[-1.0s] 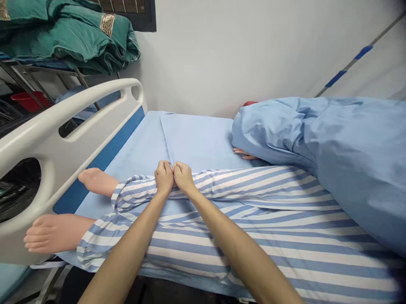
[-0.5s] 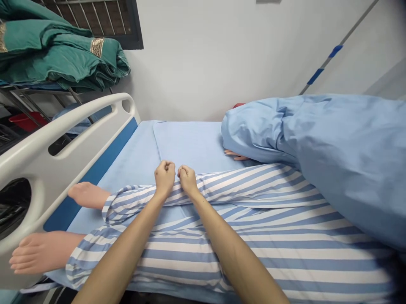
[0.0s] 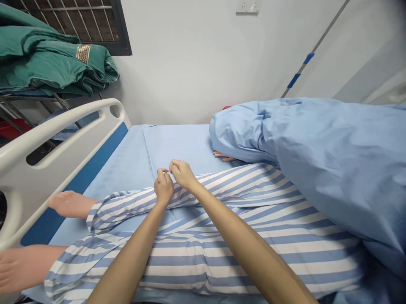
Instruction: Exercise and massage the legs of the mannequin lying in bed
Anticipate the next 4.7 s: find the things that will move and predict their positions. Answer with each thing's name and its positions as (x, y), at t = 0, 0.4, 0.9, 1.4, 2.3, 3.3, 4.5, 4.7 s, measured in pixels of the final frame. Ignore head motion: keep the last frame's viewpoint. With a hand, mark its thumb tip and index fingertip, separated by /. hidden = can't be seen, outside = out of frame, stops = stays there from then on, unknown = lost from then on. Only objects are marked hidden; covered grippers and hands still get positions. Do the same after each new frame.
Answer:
left hand: (164, 175)/(168, 171) (178, 166)/(182, 167) (183, 168)/(187, 175) (205, 163)/(209, 169) unknown
right hand: (174, 169)/(173, 175) (188, 170)/(187, 173) (202, 165)/(202, 171) (213, 162)/(212, 166) (227, 158)/(228, 162) (246, 155)/(241, 159) (259, 153)/(255, 156) (256, 156)/(253, 160)

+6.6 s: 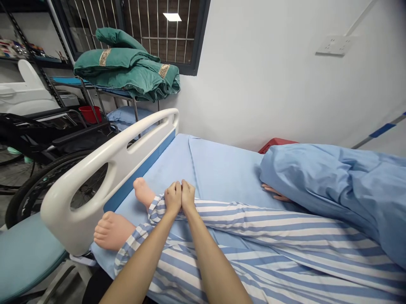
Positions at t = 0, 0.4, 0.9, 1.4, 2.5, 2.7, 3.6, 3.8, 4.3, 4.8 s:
left hand: (164, 191)/(168, 202) (181, 183)/(184, 192) (189, 187)/(192, 195) (190, 186)/(192, 193) (204, 180)/(208, 191) (207, 182)/(211, 191) (216, 181)/(219, 191) (220, 187)/(222, 196) (219, 188)/(221, 197) (231, 188)/(231, 198)
right hand: (183, 181)/(183, 190) (184, 183)/(183, 193) (194, 181)/(195, 190) (196, 186)/(194, 196) (212, 183)/(210, 192) (215, 183)/(213, 192) (226, 185)/(225, 195) (227, 185)/(226, 195) (231, 188)/(233, 199) (237, 187)/(236, 197)

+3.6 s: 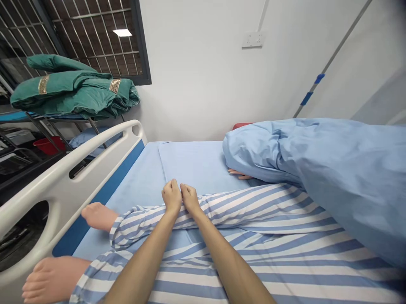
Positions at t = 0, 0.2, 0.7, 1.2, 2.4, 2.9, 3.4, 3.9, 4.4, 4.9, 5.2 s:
left hand: (173, 183)/(178, 192) (179, 188)/(183, 195) (179, 188)/(183, 196) (189, 186)/(192, 194) (200, 185)/(202, 192) (205, 182)/(208, 190) (213, 185)/(214, 191) (213, 175)/(217, 183) (226, 181)/(229, 190) (237, 176)/(239, 185) (240, 181)/(242, 190)
right hand: (181, 184)/(183, 194) (182, 185)/(184, 194) (187, 186)/(191, 196) (192, 183)/(193, 193) (203, 179)/(204, 189) (214, 179)/(214, 190) (217, 178)/(219, 188) (228, 179)/(230, 190) (234, 176)/(234, 186) (243, 174)/(241, 184) (242, 172)/(243, 181)

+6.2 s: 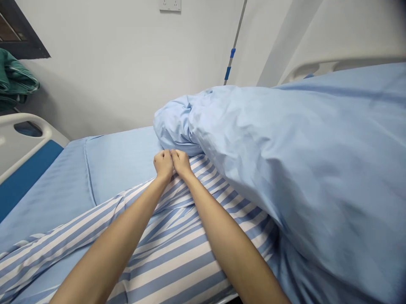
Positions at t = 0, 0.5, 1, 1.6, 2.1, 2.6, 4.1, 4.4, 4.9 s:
left hand: (167, 152)/(170, 159) (176, 150)/(182, 157) (180, 154)/(185, 162) (19, 236)/(27, 245) (22, 241)/(35, 240) outside (1, 227)/outside (29, 224)/(31, 239) (17, 224)/(33, 237)
right hand: (172, 149)/(171, 159) (183, 145)/(184, 155) (189, 144)/(188, 153) (178, 155)/(181, 160) (12, 224)/(26, 236) outside (25, 217)/(32, 231) (28, 216)/(35, 228) (31, 221)/(38, 234)

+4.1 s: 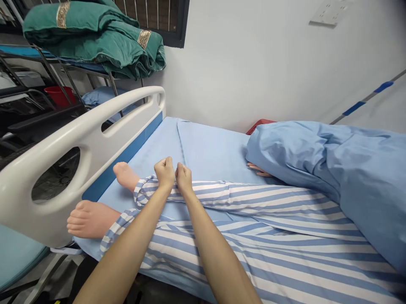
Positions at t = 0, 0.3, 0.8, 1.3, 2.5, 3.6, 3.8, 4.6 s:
left hand: (169, 161)/(169, 171) (176, 168)/(176, 178) (174, 164)/(177, 178) (184, 168)/(185, 176) (196, 169)/(196, 176) (207, 167)/(207, 177) (208, 168)/(208, 178) (219, 167)/(219, 175)
right hand: (180, 163)/(178, 173) (181, 162)/(180, 172) (182, 167)/(182, 177) (191, 164)/(189, 175) (203, 163)/(201, 173) (213, 164)/(211, 175) (216, 166)/(215, 177) (224, 165)/(221, 174)

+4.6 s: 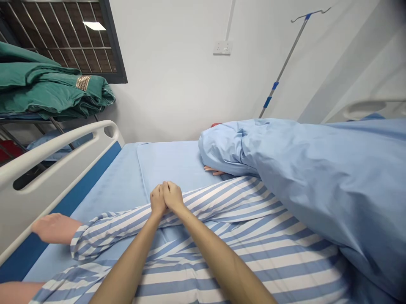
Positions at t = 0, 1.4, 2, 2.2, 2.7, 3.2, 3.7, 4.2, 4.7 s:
left hand: (164, 185)/(166, 192) (177, 183)/(179, 191) (188, 180)/(192, 188) (190, 180)/(194, 188) (199, 175)/(202, 183) (201, 174)/(204, 181) (207, 174)/(209, 183) (214, 171)/(216, 178) (223, 174)/(224, 182)
right hand: (165, 182)/(164, 191) (184, 178)/(185, 188) (193, 171)/(194, 180) (193, 175)/(195, 184) (205, 171)/(205, 180) (207, 172)/(203, 179) (211, 169)/(209, 176) (222, 167)/(219, 176) (228, 166)/(222, 169)

